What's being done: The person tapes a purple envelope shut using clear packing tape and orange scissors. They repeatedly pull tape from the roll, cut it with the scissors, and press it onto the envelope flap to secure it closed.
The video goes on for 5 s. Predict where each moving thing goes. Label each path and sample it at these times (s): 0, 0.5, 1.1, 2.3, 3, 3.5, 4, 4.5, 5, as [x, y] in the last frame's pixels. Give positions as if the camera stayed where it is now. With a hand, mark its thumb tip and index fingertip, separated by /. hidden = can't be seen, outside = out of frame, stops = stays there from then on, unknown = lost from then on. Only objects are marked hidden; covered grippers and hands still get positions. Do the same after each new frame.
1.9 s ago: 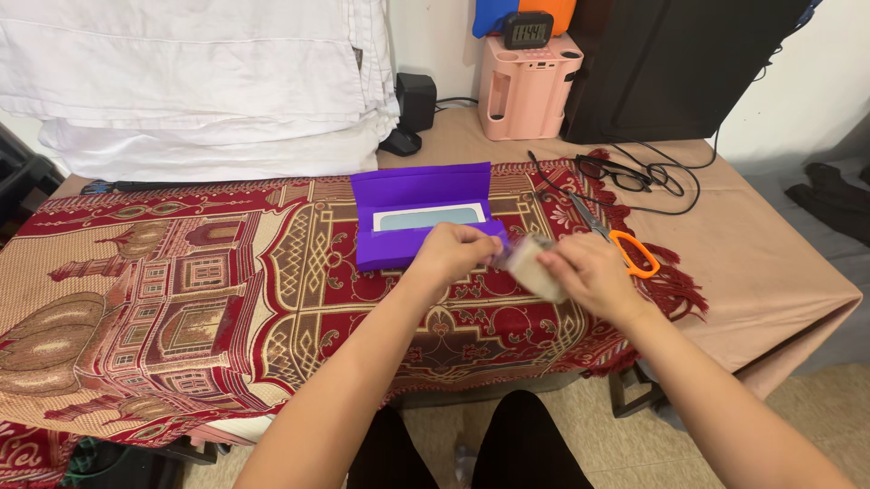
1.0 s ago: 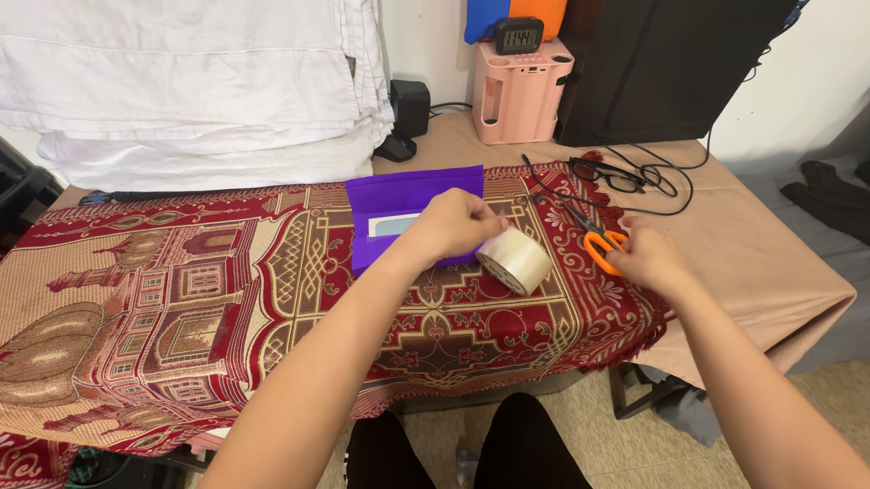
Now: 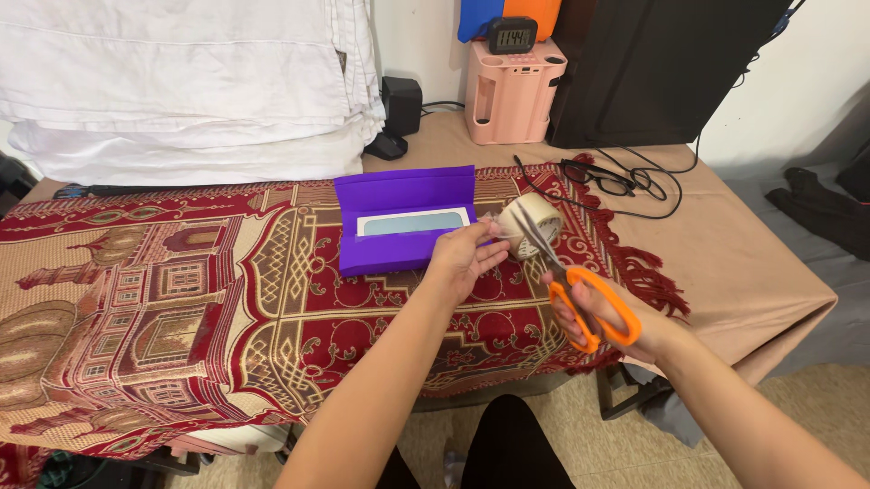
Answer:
roll of clear packing tape: [530, 224] [524, 228] [530, 245] [543, 256] [545, 260] [547, 266] [561, 254] [550, 253] [548, 250]
orange-handled scissors: [564, 278] [565, 202] [564, 213] [577, 231] [571, 246] [565, 278] [582, 206] [596, 232] [550, 329]
left hand: [485, 219]/[493, 219] [486, 236]/[493, 240] [488, 235]/[491, 248] [481, 263]/[482, 256] [481, 270]/[481, 269] [484, 265]/[486, 266] [504, 242]/[507, 251] [485, 240]/[487, 250] [481, 247]/[482, 255]
right hand: [579, 285]/[540, 286] [545, 204]/[562, 183] [539, 218]/[550, 198] [542, 240]/[571, 213] [542, 259]/[571, 225] [552, 298]/[556, 266] [554, 220]/[557, 208] [571, 244]/[573, 231] [557, 319]/[535, 353]

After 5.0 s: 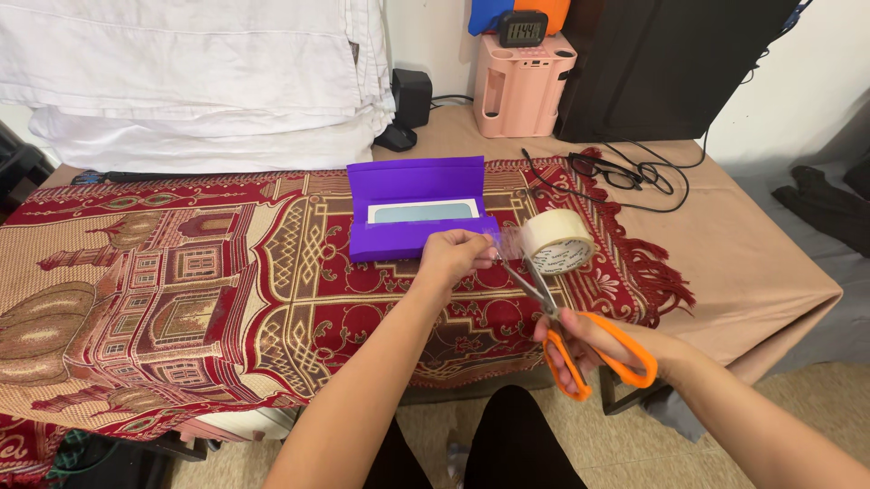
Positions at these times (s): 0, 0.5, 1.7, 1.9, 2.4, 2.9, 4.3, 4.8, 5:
orange-handled scissors: [557, 318] [524, 294] [536, 272] [536, 273] [536, 271] [534, 263] [632, 197] [604, 245] [610, 246]
left hand: [489, 238]/[490, 246] [487, 235]/[487, 245] [506, 221]/[507, 230] [505, 220]/[505, 229] [502, 220]/[504, 228] [513, 227]/[513, 233] [485, 230]/[486, 239] [472, 231]/[479, 236] [467, 232]/[476, 237]
right hand: [565, 308]/[541, 342] [521, 280]/[504, 318] [523, 264]/[521, 308] [526, 264]/[527, 311] [534, 256]/[521, 288] [534, 245]/[515, 280] [613, 211]/[635, 199] [612, 248]/[627, 227] [609, 209]/[613, 194]

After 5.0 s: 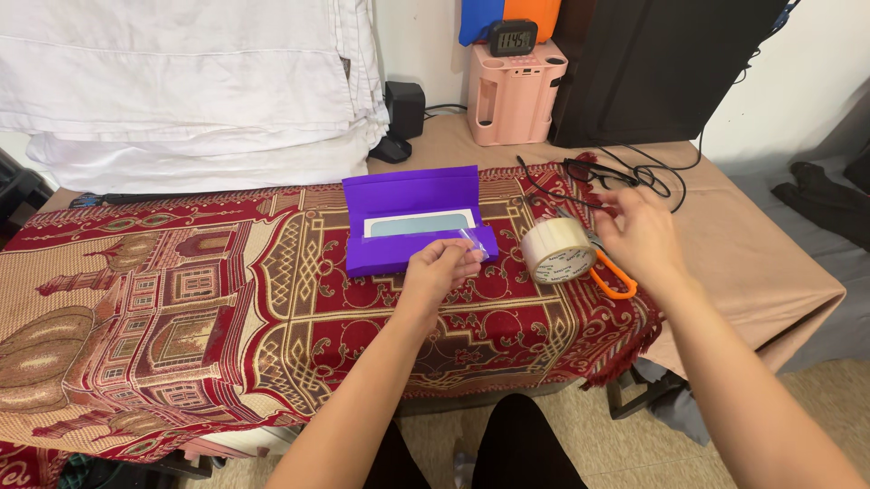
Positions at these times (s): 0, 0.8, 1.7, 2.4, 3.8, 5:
purple paper envelope: [415, 221] [415, 221] [423, 221] [422, 236] stops
cut strip of clear tape: [473, 243] [444, 244] [492, 195] [514, 178] [487, 183] [515, 173]
left hand: [461, 244]/[471, 247] [405, 238]/[436, 236] [410, 193]/[411, 163] [415, 209]/[424, 202] [417, 232]/[430, 223] [429, 229]/[430, 216]
right hand: [603, 215]/[606, 201] [467, 246]/[455, 244] [502, 213]/[499, 209] [484, 228]/[511, 188] [462, 250]/[492, 183] [485, 224]/[521, 177]

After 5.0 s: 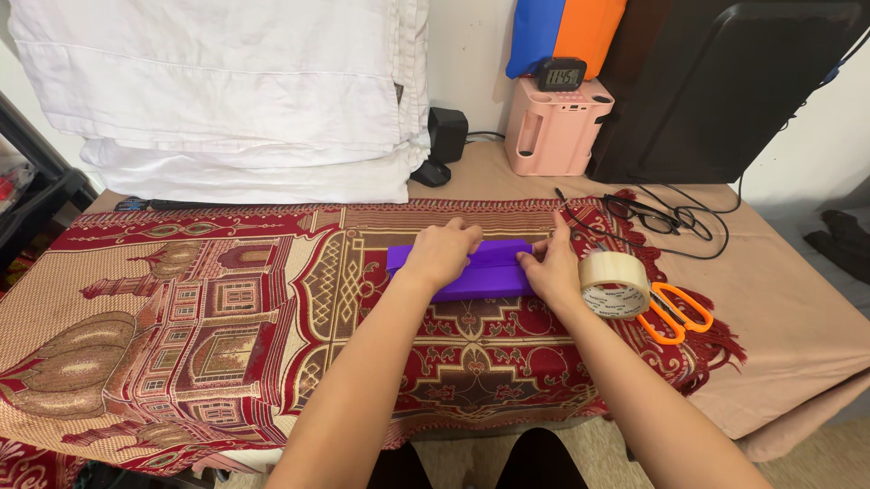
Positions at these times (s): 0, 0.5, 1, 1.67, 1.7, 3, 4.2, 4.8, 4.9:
cut strip of clear tape: [556, 208] [555, 201] [512, 260] stops
left hand: [467, 258]/[469, 246] [468, 262]/[472, 258] [471, 262]/[479, 263] stops
right hand: [522, 256]/[561, 211] [549, 229]/[558, 212] [540, 232]/[530, 255] [525, 243]/[528, 264] [526, 244]/[529, 264] [498, 265]/[528, 269] [507, 259]/[548, 236] [522, 263]/[547, 240] [525, 262]/[549, 240]

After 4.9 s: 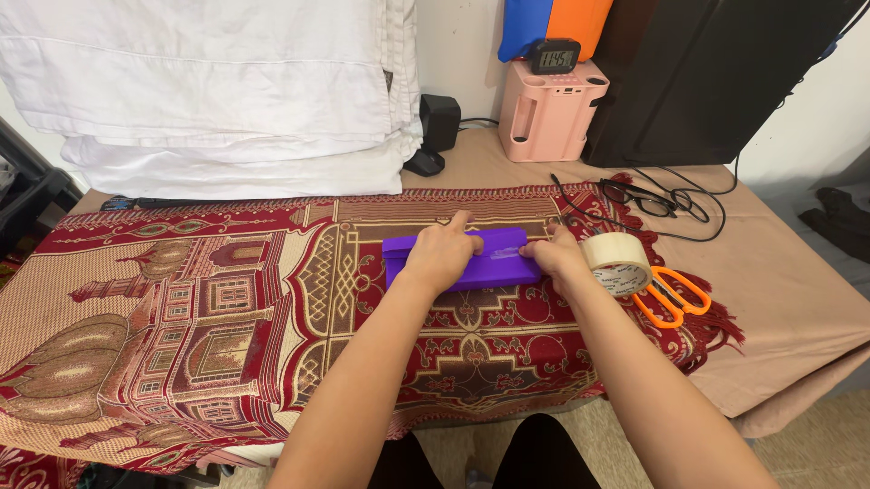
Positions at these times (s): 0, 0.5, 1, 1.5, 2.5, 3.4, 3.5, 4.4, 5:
left hand: [466, 251]/[475, 250] [466, 253]/[475, 251] [466, 241]/[475, 225] [466, 252]/[478, 249] [468, 250]/[477, 248] [473, 251]/[455, 241] [473, 250]/[454, 241] [469, 250]/[454, 239] [570, 249]/[555, 251]
right hand: [522, 249]/[546, 227] [513, 253]/[541, 218] [514, 254]/[530, 200] [512, 263]/[520, 207] [493, 269]/[512, 214] [508, 273]/[515, 254] [503, 274]/[508, 255] [517, 284]/[518, 253] [628, 256]/[632, 236]

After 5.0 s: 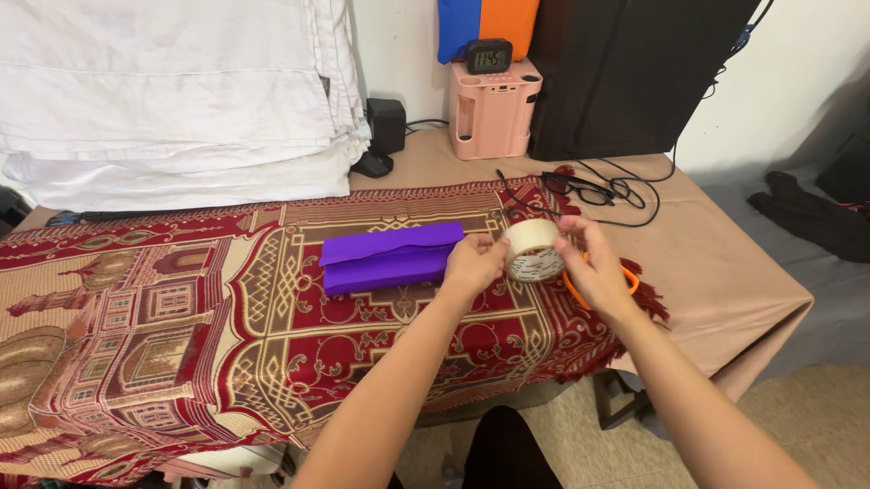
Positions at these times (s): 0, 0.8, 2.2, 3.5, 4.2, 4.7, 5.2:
roll of clear packing tape: [534, 251] [534, 262] [521, 272] [512, 256] [510, 231] [535, 278] [520, 281]
left hand: [507, 239]/[498, 242] [512, 266]/[505, 253] [484, 262]/[481, 256] [491, 268]/[483, 270] [477, 226]/[467, 226] [481, 282]/[471, 277] [483, 281]/[474, 287]
right hand: [557, 241]/[562, 222] [537, 248]/[549, 239] [523, 253]/[533, 259] [510, 234]/[520, 251] [506, 195]/[520, 219] [537, 268]/[552, 274] [515, 275]/[519, 267]

